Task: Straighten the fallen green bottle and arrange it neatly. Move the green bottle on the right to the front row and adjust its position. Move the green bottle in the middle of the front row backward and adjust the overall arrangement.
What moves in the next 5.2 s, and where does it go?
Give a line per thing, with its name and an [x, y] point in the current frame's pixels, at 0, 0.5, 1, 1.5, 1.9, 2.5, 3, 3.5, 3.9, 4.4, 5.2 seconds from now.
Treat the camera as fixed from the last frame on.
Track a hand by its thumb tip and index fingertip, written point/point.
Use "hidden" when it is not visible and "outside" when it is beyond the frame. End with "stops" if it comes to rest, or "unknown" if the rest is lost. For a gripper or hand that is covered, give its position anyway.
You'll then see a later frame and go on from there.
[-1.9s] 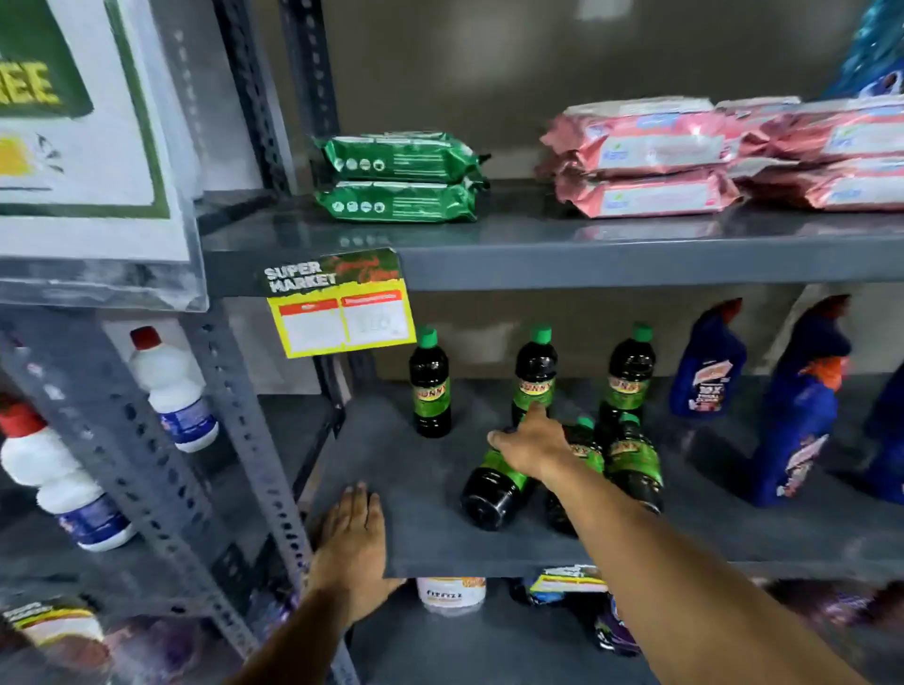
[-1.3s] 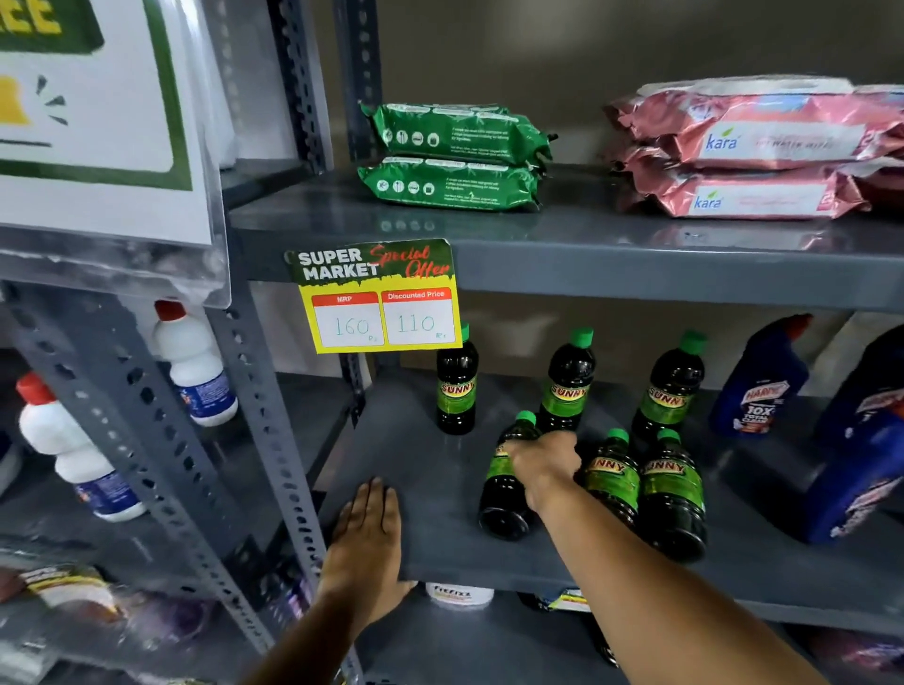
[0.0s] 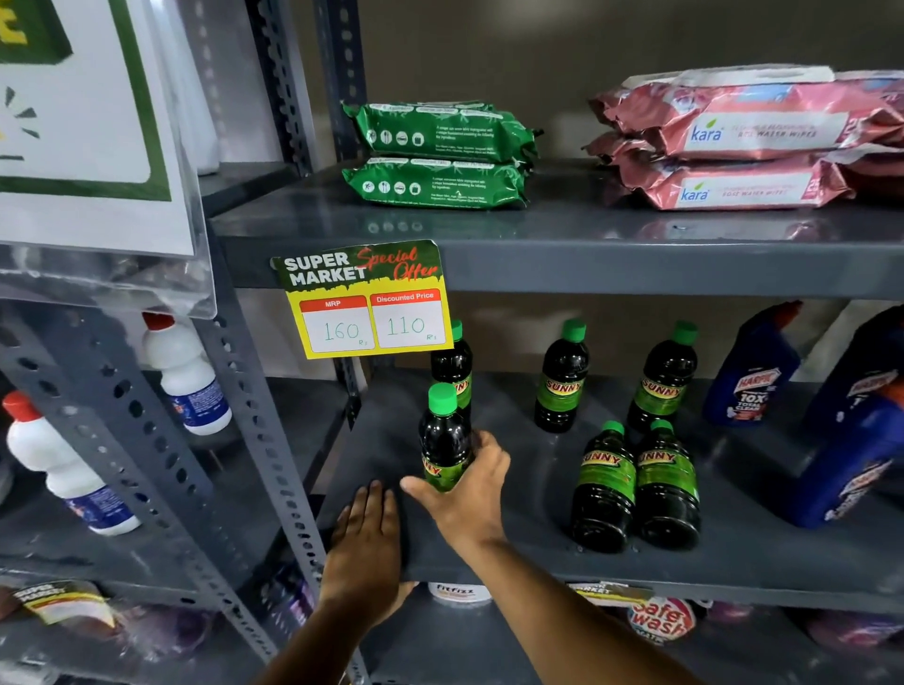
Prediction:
dark bottle with green cap and label: [605, 487] [605, 487] [598, 487] [587, 443] stops
dark bottle with green cap and label: [665, 486] [665, 486] [665, 486] [665, 486] [665, 486] [669, 489] [713, 445] [710, 445] [706, 450] [705, 450] [719, 460]
left hand: [426, 562]/[385, 479] [421, 583]/[386, 490] [423, 569]/[387, 481] [425, 564]/[387, 479] [424, 561]/[388, 478] [426, 566]/[388, 478] [422, 562]/[390, 478] [421, 562]/[388, 480] stops
right hand: [407, 479]/[472, 428] [574, 448]/[620, 428] [571, 442]/[612, 417] [554, 422]/[635, 372] [571, 422]/[646, 389] [640, 449]/[675, 456] [680, 433]/[744, 407] [670, 445]/[739, 414] [678, 413]/[761, 382] [718, 395]/[737, 376] [702, 471]/[726, 433]

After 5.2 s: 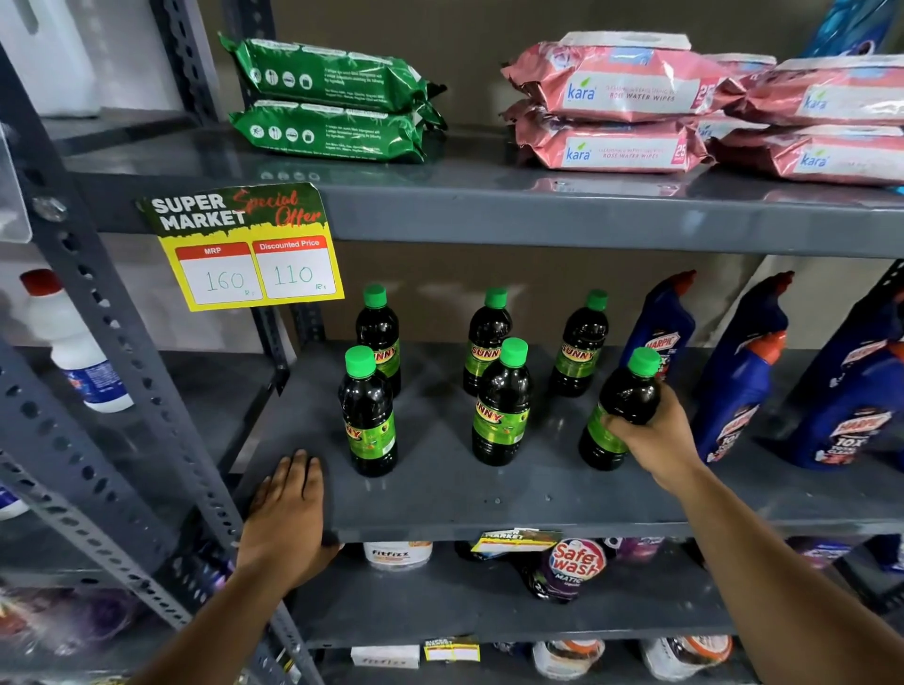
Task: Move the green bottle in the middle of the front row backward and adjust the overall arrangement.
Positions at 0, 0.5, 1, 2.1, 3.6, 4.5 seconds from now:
dark bottle with green cap and label: [501, 405] [501, 405] [501, 405] [506, 400] [511, 442] [511, 444]
dark bottle with green cap and label: [620, 412] [622, 423] [629, 438] stops
left hand: [345, 531]/[311, 452] [346, 532]/[313, 449] [343, 537]/[311, 454] [345, 522]/[311, 448] [344, 530]/[308, 451] [315, 535]/[296, 456]
right hand: [605, 423]/[626, 388] [595, 455]/[618, 425] [600, 474]/[628, 443] [483, 423]/[530, 384] [475, 494]/[529, 444] [344, 456]/[380, 408]

